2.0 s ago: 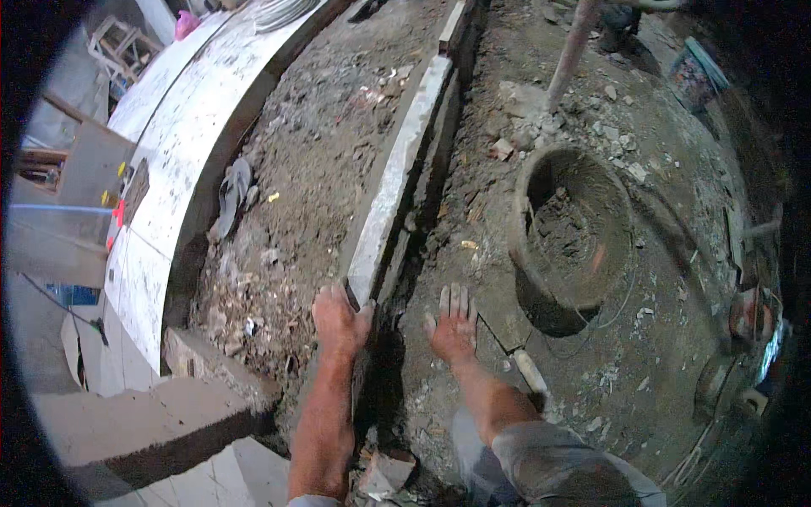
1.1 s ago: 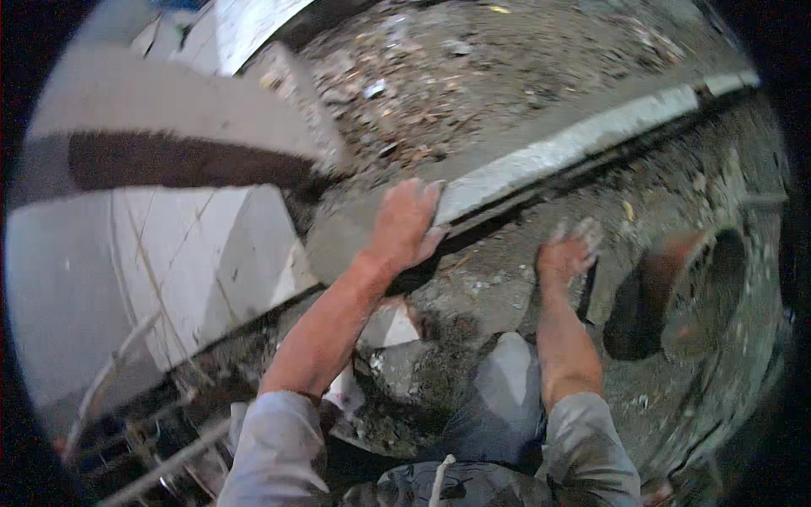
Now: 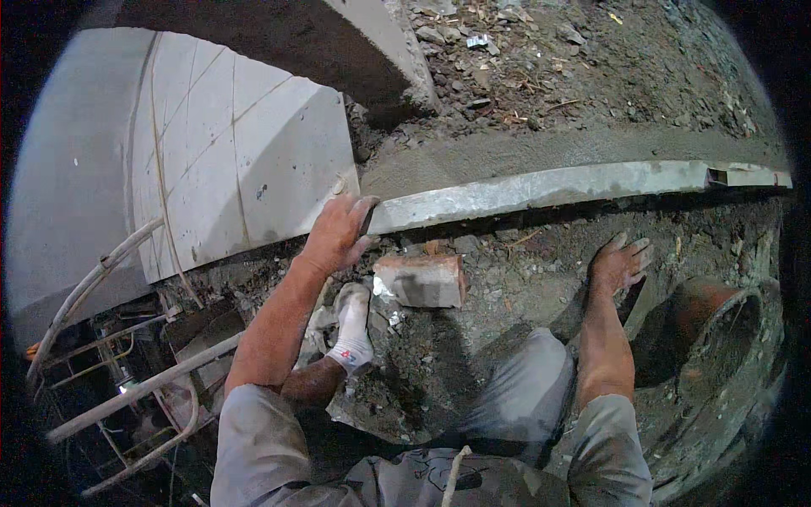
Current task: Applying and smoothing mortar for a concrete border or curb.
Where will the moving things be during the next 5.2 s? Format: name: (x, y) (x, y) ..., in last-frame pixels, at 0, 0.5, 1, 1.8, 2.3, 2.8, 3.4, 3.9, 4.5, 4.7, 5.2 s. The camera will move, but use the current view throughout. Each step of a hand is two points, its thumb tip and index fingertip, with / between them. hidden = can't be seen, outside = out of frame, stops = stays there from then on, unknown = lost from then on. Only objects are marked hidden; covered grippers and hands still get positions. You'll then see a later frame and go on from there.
long aluminium straightedge: (583, 183) (567, 182) (603, 162) (654, 165) (667, 170) (669, 165) (649, 173) (691, 187) stops
left hand: (366, 241)/(374, 199) (339, 237)/(322, 219) (343, 229)/(327, 213) (348, 215)/(345, 211) (354, 217)/(350, 212) (348, 215)/(346, 206) (361, 212)/(352, 208) (307, 222)/(302, 212) (212, 283)/(224, 248) (185, 270)/(207, 234) unknown
right hand: (623, 235)/(648, 240) (621, 234)/(647, 240) (607, 229)/(637, 231) (613, 233)/(642, 241) (612, 234)/(641, 242) (611, 233)/(640, 241) (620, 234)/(648, 242) (612, 230)/(638, 234) (514, 457)/(516, 457) (481, 499)/(480, 497) outside

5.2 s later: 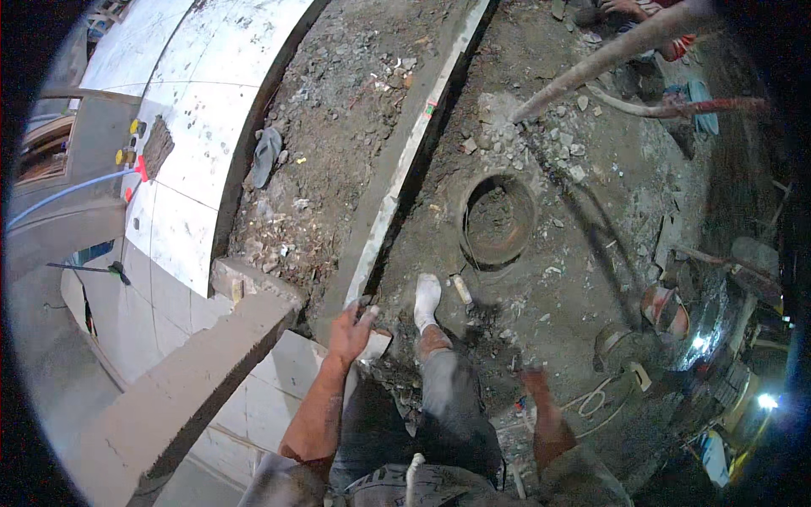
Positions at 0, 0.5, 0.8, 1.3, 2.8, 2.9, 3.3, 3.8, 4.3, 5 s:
steel trowel with pale handle: (456, 276) (456, 276) (456, 276) (456, 276) (456, 276) (456, 276) (451, 273) (553, 288) (500, 206) (481, 209)
left hand: (374, 312)/(368, 302) (386, 226)/(383, 226) (369, 231)/(368, 227) (384, 223)/(382, 217) (434, 293)/(429, 288) (410, 302)/(405, 297) (423, 277)/(417, 260) (466, 233)/(449, 221) (467, 237)/(459, 218) (464, 238)/(456, 224)
right hand: (523, 379)/(526, 374) (478, 311)/(478, 311) (405, 328)/(410, 319) (436, 311)/(426, 305) (467, 324)/(471, 323) (447, 319)/(454, 314) (456, 306)/(466, 298) (525, 353)/(538, 342) (512, 204)/(513, 205) (516, 235)/(517, 227)

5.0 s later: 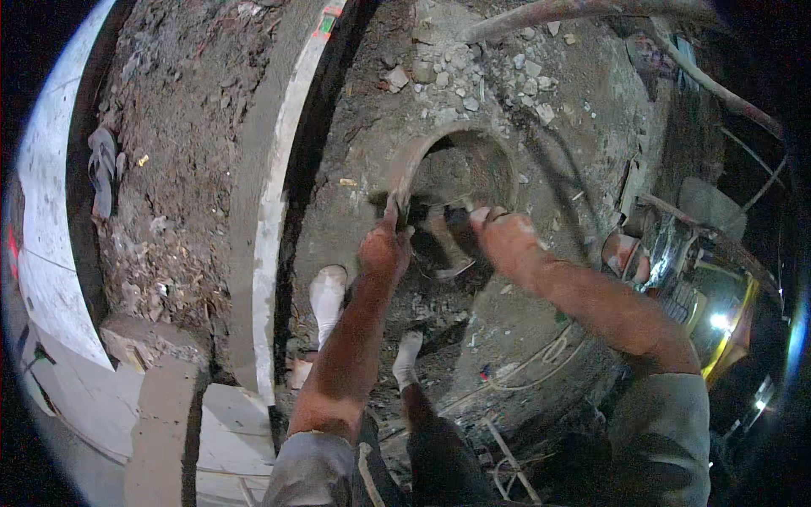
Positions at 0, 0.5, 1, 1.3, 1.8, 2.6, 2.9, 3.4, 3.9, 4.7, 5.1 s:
steel trowel with pale handle: (446, 215) (452, 181) (472, 187) (450, 225) (468, 218) (475, 225) (498, 301) (492, 450) (370, 375) (358, 374) (328, 367)
mortar-caked orange bucket: (456, 200) (452, 190) (452, 192) (451, 191) (465, 193) (452, 189) (448, 219) stops
left hand: (402, 233)/(387, 211) (407, 227)/(388, 212) (403, 231)/(385, 212) (403, 236)/(383, 217) (412, 231)/(391, 224) (400, 237)/(387, 213) (357, 308)/(337, 286) (286, 376)/(272, 366) (256, 343)/(246, 328) (262, 335)/(254, 326) (250, 324)/(241, 321)
right hand: (491, 230)/(491, 215) (462, 211)/(463, 208) (478, 212)/(484, 209) (435, 261)/(441, 250) (482, 249)/(486, 235) (433, 257)/(437, 239) (465, 293)/(462, 281) (428, 410)/(423, 399) (315, 376)/(329, 358) (326, 368)/(332, 358) (298, 370)/(298, 369)

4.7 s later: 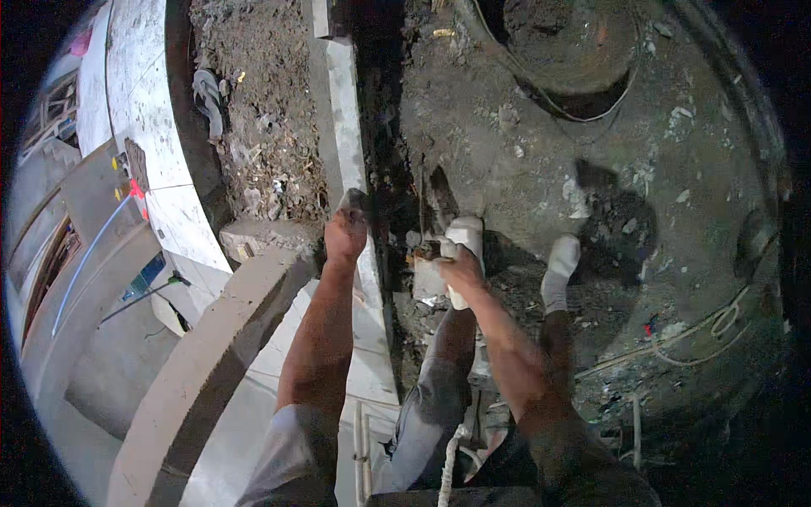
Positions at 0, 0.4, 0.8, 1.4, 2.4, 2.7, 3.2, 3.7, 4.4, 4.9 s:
steel trowel with pale handle: (431, 233) (393, 226) (392, 240) (384, 215) (403, 221) (393, 275) (393, 216) (404, 266) (402, 301) (387, 272)
left hand: (360, 213)/(353, 204) (346, 200)/(338, 199) (348, 198)/(343, 200) (351, 206)/(347, 194) (347, 212)/(336, 191) (353, 243)/(344, 224) (347, 250)/(336, 232) (351, 256)/(341, 240) (354, 276)/(346, 260) (346, 275)/(336, 259)
right hand: (437, 262)/(453, 255) (398, 257)/(401, 260) (390, 279)/(399, 281) (395, 247)/(402, 246) (414, 251)/(420, 237) (414, 311)/(421, 306) (412, 248)/(423, 233) (421, 292)/(431, 280) (410, 334)/(416, 328) (387, 304)/(390, 311)

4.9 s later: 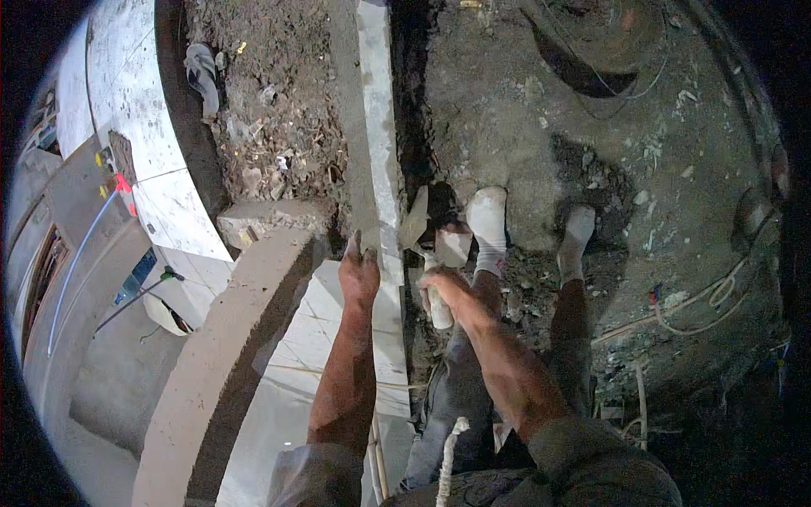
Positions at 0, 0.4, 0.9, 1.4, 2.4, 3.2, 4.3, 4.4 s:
steel trowel with pale handle: (418, 243) (423, 191) (424, 145) (429, 222) (419, 113) (467, 192) (586, 144) (614, 151)
left hand: (371, 250)/(359, 233) (369, 234)/(355, 221) (377, 234)/(364, 218) (395, 235)/(382, 218) (393, 244)/(382, 227) (444, 238)/(430, 216) (573, 75)/(533, 26) (554, 12)/outside
right hand: (420, 277)/(422, 285) (431, 235)/(434, 231) (436, 180)/(447, 163) (444, 250)/(456, 231) (433, 159)/(436, 157) (504, 218)/(508, 203) (599, 170)/(612, 150) (644, 197)/(655, 175)

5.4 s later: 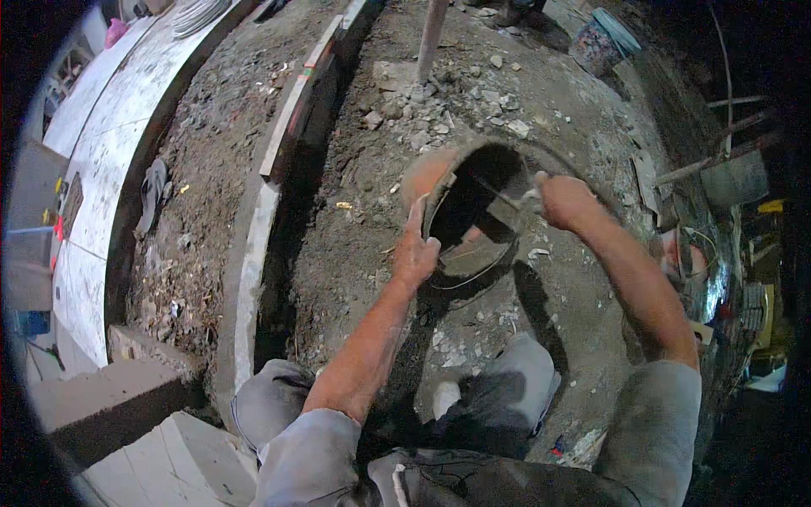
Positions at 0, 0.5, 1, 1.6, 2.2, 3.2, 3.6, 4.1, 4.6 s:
steel trowel with pale handle: (509, 200) (489, 236) (469, 245) (461, 232) (483, 234) (297, 256) (290, 287) (287, 278) (293, 239)
mortar-caked orange bucket: (466, 209) (469, 214) (473, 200) (472, 210) (439, 175) stops
left hand: (431, 241)/(417, 199) (430, 238)/(426, 198) (433, 232)/(427, 198) (429, 235)/(417, 199) (392, 198)/(369, 196) (251, 267)/(253, 238) (250, 263)/(252, 237) (246, 257)/(251, 237) (252, 256)/(252, 237)
right hand: (541, 198)/(549, 193) (517, 237)/(518, 237) (488, 268)/(492, 255) (459, 261)/(463, 251) (468, 265)/(481, 265) (302, 273)/(308, 261) (304, 309)/(310, 292) (299, 298)/(306, 282) (299, 263)/(306, 249)

